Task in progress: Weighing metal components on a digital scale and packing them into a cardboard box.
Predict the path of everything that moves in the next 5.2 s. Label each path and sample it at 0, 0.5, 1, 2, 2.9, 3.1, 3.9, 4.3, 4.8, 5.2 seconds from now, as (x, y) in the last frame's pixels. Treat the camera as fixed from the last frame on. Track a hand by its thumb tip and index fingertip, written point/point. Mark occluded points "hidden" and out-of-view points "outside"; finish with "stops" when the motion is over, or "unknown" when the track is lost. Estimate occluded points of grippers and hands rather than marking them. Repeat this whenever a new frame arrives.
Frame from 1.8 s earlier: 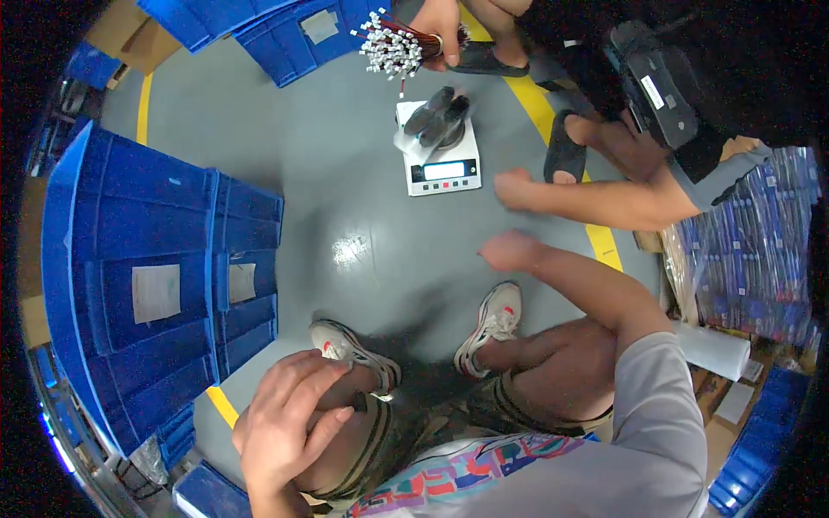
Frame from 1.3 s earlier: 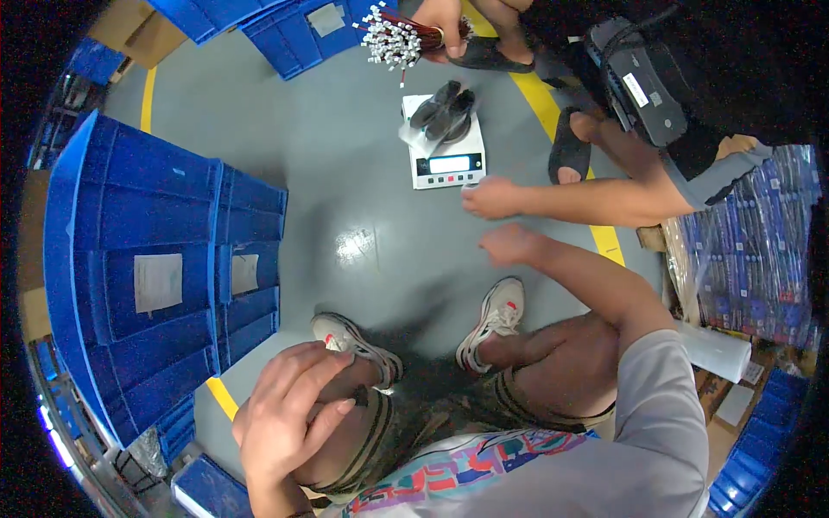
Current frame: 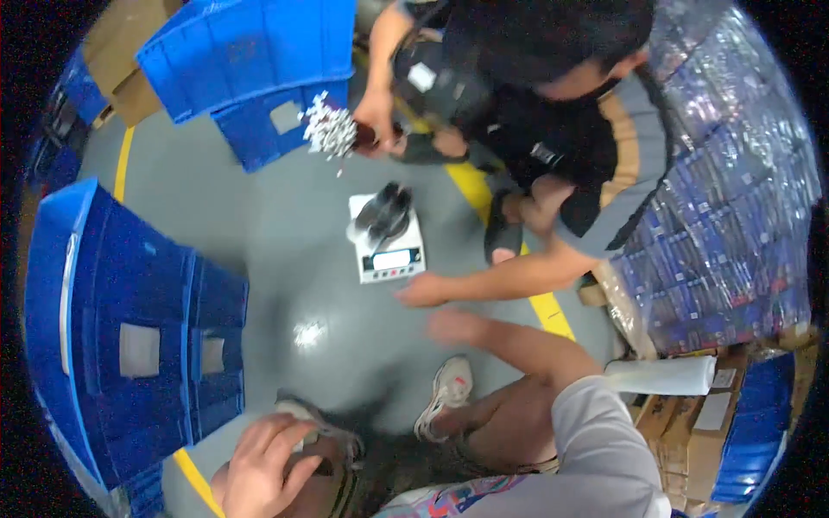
right hand: (403, 299)/(414, 301) (442, 337)/(430, 330) (444, 338)/(432, 333) (443, 336)/(431, 332) (443, 336)/(432, 332) (446, 334)/(436, 331) (443, 334)/(432, 331) stops

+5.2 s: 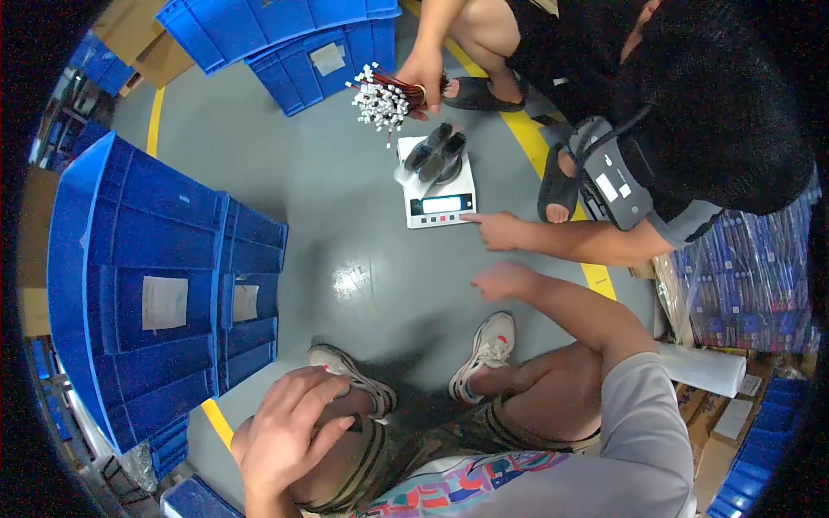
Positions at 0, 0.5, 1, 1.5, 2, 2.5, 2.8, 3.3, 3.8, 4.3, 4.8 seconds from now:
left hand: (346, 425)/(339, 383) (344, 422)/(339, 383) (346, 425)/(340, 384) (348, 423)/(340, 382) (355, 424)/(351, 384) (364, 439)/(358, 399) (353, 430)/(347, 390) (350, 428)/(346, 386) stops

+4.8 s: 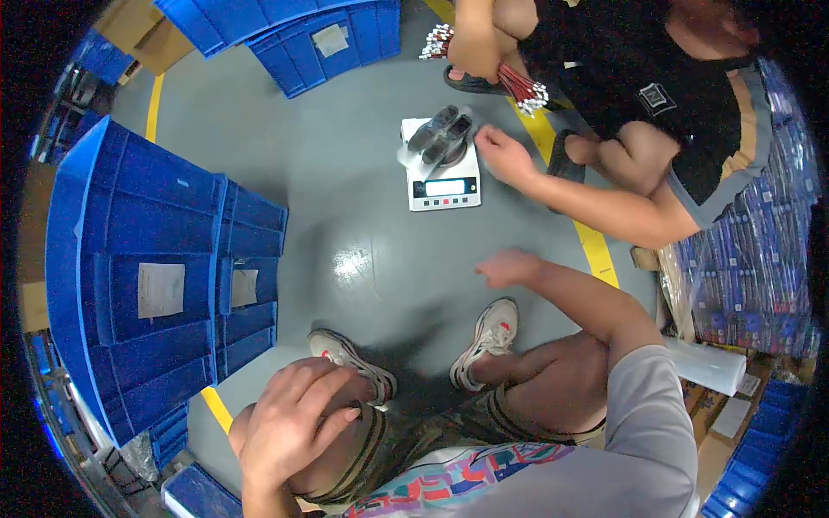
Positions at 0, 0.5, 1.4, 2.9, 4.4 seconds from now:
clear bag of dark oval components: (437, 137) (437, 137) (437, 137) (424, 446) hidden
left hand: (350, 416)/(347, 373) (352, 415)/(347, 373) (367, 408)/(370, 368) (351, 435)/(347, 376) unknown
right hand: (494, 280)/(484, 274) (493, 278)/(484, 273) (501, 277)/(484, 261) (379, 471)/(400, 390) unknown

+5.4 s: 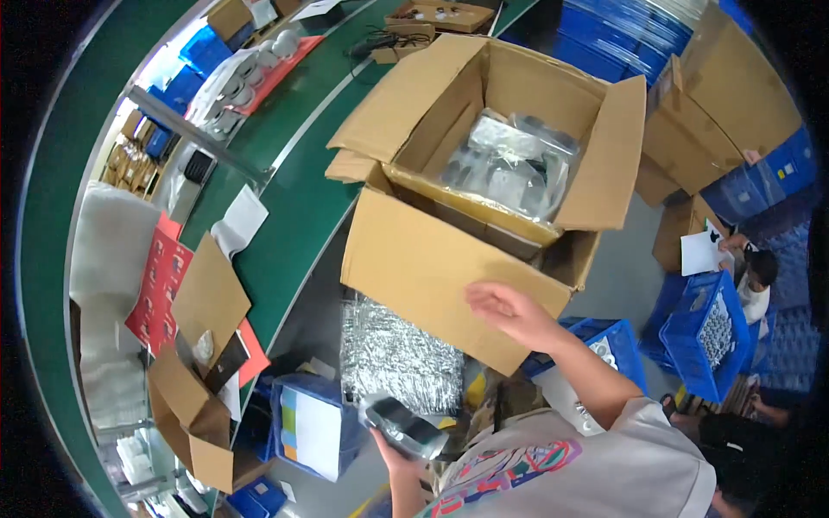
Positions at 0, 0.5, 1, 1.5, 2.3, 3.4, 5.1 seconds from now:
clear bag of dark oval components: (404, 426) (378, 397) (398, 410) (436, 361) (433, 367) (433, 367) hidden
open cardboard box with taped edges: (499, 149) (499, 149) (499, 149) (499, 149) (499, 149) (514, 130) (513, 144)
left hand: (370, 429)/(393, 411) (349, 395)/(370, 380) (387, 403)/(393, 401) (435, 359)/(423, 346) (363, 246)/(350, 229) (340, 135)/(338, 133) (379, 128)/(381, 126)
right hand: (480, 314)/(470, 291) (513, 320)/(510, 302) (555, 453)/(560, 443) (529, 472)/(531, 459) (610, 380)/(613, 366) (604, 179)/(600, 165) (589, 190)/(593, 176)

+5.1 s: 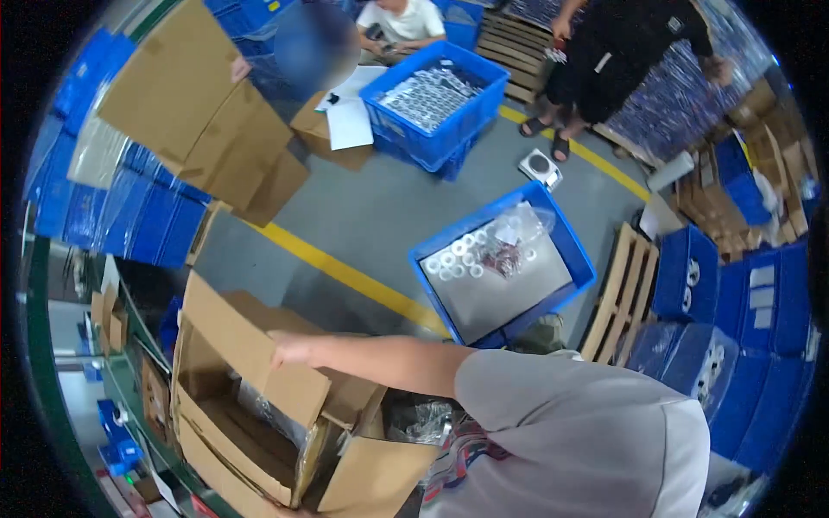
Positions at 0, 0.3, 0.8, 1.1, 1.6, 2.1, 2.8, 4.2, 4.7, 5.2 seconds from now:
open cardboard box with taped edges: (253, 414) (256, 405) (247, 416) (258, 398) (253, 394) (260, 391) (238, 387) (454, 178) (668, 222) (636, 254)
left hand: (261, 499)/(259, 489) (258, 486)/(260, 483) (270, 488)/(260, 490) (291, 477)/(273, 474) (302, 482)/(279, 486) (275, 476)/(282, 473) (267, 465)/(267, 464) (128, 307)/(143, 272) (608, 220)/(590, 203) (607, 263)/(592, 256)
right hand: (274, 366)/(262, 351) (276, 366)/(265, 350) (275, 361)/(264, 346) (277, 359)/(266, 344) (281, 347)/(270, 333) (282, 352)/(271, 342) (250, 358)/(244, 354) (736, 75)/(713, 48) (749, 248)/(742, 232) (701, 261)/(696, 247)

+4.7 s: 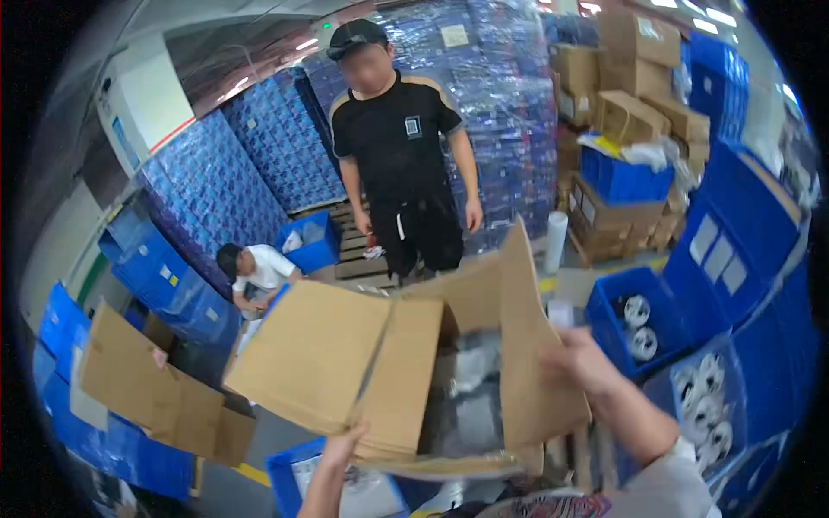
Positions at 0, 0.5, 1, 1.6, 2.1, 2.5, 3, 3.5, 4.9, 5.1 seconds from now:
open cardboard box with taped edges: (447, 382) (497, 390) (452, 395) (473, 419) (451, 402) (451, 406) (462, 412) stops
crumpled clear plastic bag: (473, 421) (473, 421) (473, 421) (473, 421) (473, 421) (473, 421) (473, 421) (477, 402) (484, 411) (474, 411)
white wrapped pack of components: (474, 365) (474, 365) (474, 365) (474, 365) (474, 365) (474, 365) (474, 365) (474, 365) (477, 394) (471, 398)
white wrapped pack of components: hidden hidden hidden hidden hidden (466, 414) (466, 414) (466, 414) (489, 402) (488, 402)
left hand: (367, 425)/(359, 412) (452, 428)/(442, 426) (433, 451)/(429, 459) (488, 471)/(492, 474) (471, 415)/(465, 410) (427, 450)/(425, 451) (459, 420)/(450, 422) (501, 409)/(501, 407) (491, 408)/(485, 407) (491, 409)/(484, 409)
right hand: (540, 355)/(528, 336) (562, 357)/(552, 345) (489, 359)/(482, 355) (503, 372)/(498, 370) (446, 354)/(440, 357) (445, 360)/(440, 367) (447, 366)/(443, 371) (445, 374)/(444, 378) (469, 389)/(470, 395) (470, 404)/(465, 408)

